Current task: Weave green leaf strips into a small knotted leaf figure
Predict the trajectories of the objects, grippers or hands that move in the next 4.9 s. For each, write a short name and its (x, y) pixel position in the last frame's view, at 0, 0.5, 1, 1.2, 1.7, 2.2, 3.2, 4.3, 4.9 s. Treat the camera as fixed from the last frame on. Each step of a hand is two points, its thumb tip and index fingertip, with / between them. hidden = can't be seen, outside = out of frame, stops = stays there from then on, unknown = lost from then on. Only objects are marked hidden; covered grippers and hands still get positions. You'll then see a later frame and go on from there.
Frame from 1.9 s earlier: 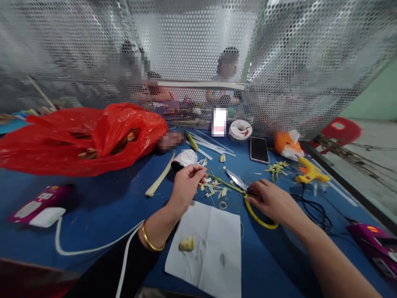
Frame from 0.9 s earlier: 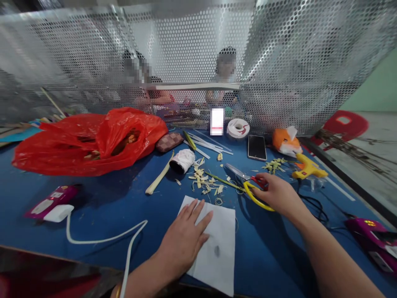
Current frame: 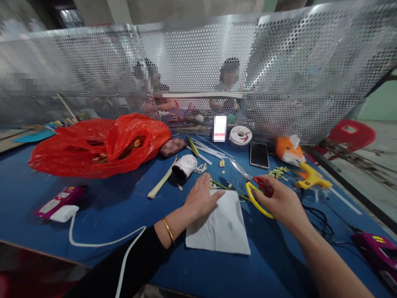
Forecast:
red and yellow scissors: (253, 182) (254, 179) (259, 177) (256, 177) (251, 188) (248, 189) (249, 186) stops
pale rolled husk: (162, 181) (162, 181) (162, 181) (162, 181) (171, 165) (165, 157) (243, 187) (170, 154) (170, 166)
green husk leaf: (193, 147) (193, 147) (193, 147) (193, 147) (193, 147) (193, 147) (193, 147) (192, 144) (212, 166)
thin green knotted leaf piece: (221, 185) (235, 193) (249, 200) (249, 201) (225, 185) stops
pile of pale leaf scraps: (214, 185) (202, 179) (205, 180) stops
left hand: (222, 188)/(208, 174) (237, 180)/(225, 165) (245, 191)/(241, 185) (250, 214)/(243, 198) (168, 168)/(169, 167) (159, 169)/(159, 172) (234, 201)/(232, 208) (164, 164)/(167, 164) (225, 177)/(219, 178)
right hand: (254, 190)/(255, 180) (254, 187)/(256, 177) (259, 183)/(260, 174) (257, 185)/(258, 176) (255, 194)/(256, 186) (251, 195)/(254, 190) (233, 195)/(235, 201) (193, 149)/(196, 146) (224, 193)/(225, 192)

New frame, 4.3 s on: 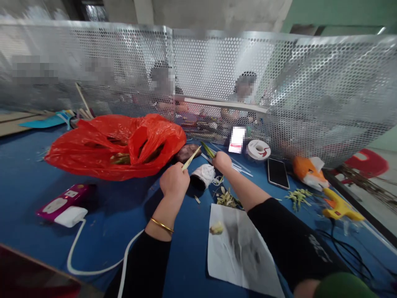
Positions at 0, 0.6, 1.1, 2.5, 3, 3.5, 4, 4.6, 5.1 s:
pale rolled husk: (190, 161) (187, 173) stops
green husk leaf: (209, 151) (243, 182) (256, 206) (254, 210) (255, 214) (262, 225) stops
left hand: (184, 170)/(185, 170) (259, 197)/(249, 196) (263, 215)/(255, 213) (255, 210)/(250, 203) (251, 220)/(250, 217) (265, 219)/(264, 218) (267, 220)/(259, 216) (264, 212)/(256, 219) (263, 213)/(256, 218)
right hand: (209, 157)/(213, 154) (257, 215)/(255, 212) (258, 218)/(264, 229) (263, 212)/(268, 223) (259, 219)/(258, 215) (263, 214)/(260, 213) (263, 212)/(262, 213) (264, 215)/(265, 220) (264, 216)/(264, 220)

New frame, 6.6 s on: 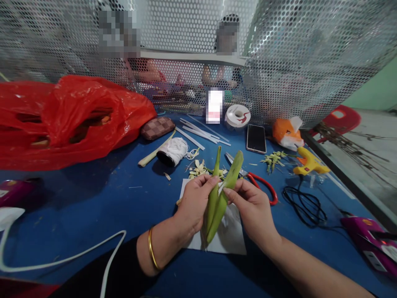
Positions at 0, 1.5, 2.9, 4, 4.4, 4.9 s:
green husk leaf: (221, 194) (202, 167) (204, 167) (206, 167) (205, 166) (208, 168)
left hand: (222, 177)/(218, 184) (215, 176)/(211, 173) unknown
right hand: (224, 189)/(229, 196) (223, 197)/(221, 188) (222, 187)/(225, 196) (226, 186)/(225, 194) (214, 196)/(224, 197) (222, 185)/(225, 199)

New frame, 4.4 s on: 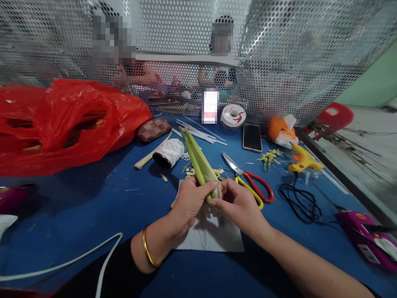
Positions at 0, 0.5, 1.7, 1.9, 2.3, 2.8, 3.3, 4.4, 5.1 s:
green husk leaf: (201, 166) (204, 169) (211, 166) (210, 160) (210, 158) (210, 159) (213, 158) (232, 166) (231, 166)
left hand: (219, 183)/(215, 180) (218, 183)/(216, 181) (222, 187)/(219, 185) (221, 189)/(221, 185) (219, 190)/(220, 186) (221, 191)/(222, 187) (218, 192)/(219, 184) (216, 188)/(215, 190) (217, 186)/(214, 189)
right hand: (211, 197)/(221, 197) (218, 185)/(221, 199) (214, 191)/(220, 197) (216, 188)/(222, 194) (216, 189)/(222, 196) (218, 189)/(222, 196) (217, 186)/(224, 196) stops

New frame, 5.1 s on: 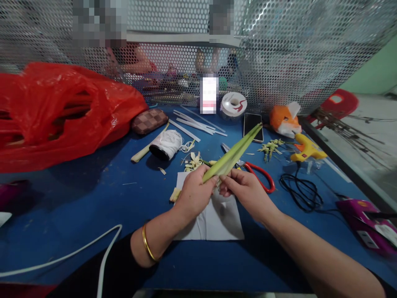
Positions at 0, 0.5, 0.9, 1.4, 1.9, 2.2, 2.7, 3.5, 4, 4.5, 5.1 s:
green husk leaf: (231, 157) (232, 150) (219, 148) (216, 148) (217, 149) (217, 151) (217, 148) (231, 146) (225, 158) (223, 153) (222, 152)
left hand: (216, 178)/(213, 181) (220, 185)/(220, 185) (222, 185)/(220, 176) (219, 181)/(220, 176) (220, 182)/(221, 177) (221, 183)/(223, 178) (219, 182)/(220, 176) (220, 181)/(219, 178) (221, 177)/(220, 178) (217, 173)/(213, 176) (210, 172)/(210, 176)
right hand: (217, 175)/(222, 185) (228, 170)/(230, 179) (218, 179)/(224, 185) (217, 179)/(221, 182) (218, 182)/(222, 184) (220, 183)/(222, 184) (222, 181)/(224, 183) (217, 177)/(225, 187) (214, 184)/(221, 194) (216, 185)/(223, 196) (217, 182)/(223, 189)

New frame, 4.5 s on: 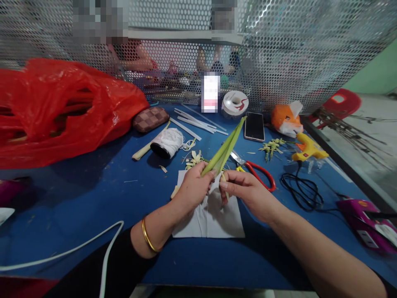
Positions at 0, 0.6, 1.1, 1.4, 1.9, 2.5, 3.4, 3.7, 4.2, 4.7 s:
green husk leaf: (225, 151) (223, 150) (233, 159) (234, 156) (232, 157) (230, 155) (228, 153) (234, 157) (227, 151) (217, 148)
narrow pale leaf strip: hidden hidden hidden hidden hidden (218, 194) (226, 197) (222, 193) (237, 200) (276, 203)
left hand: (218, 171)/(214, 175) (212, 170)/(211, 174) (217, 178)/(218, 177) (218, 177)/(216, 181) (218, 178)/(217, 180) (217, 176)/(216, 179) (213, 173)/(212, 177) (214, 177)/(215, 179) (209, 172)/(210, 174) (206, 168)/(206, 171)
right hand: (218, 183)/(225, 194) (218, 180)/(224, 187) (227, 167)/(231, 176) (223, 173)/(223, 175) (230, 169)/(234, 176) (224, 173)/(228, 179) (222, 180)/(230, 188) (228, 173)/(231, 178) (234, 170)/(239, 179) (262, 167)/(261, 178)

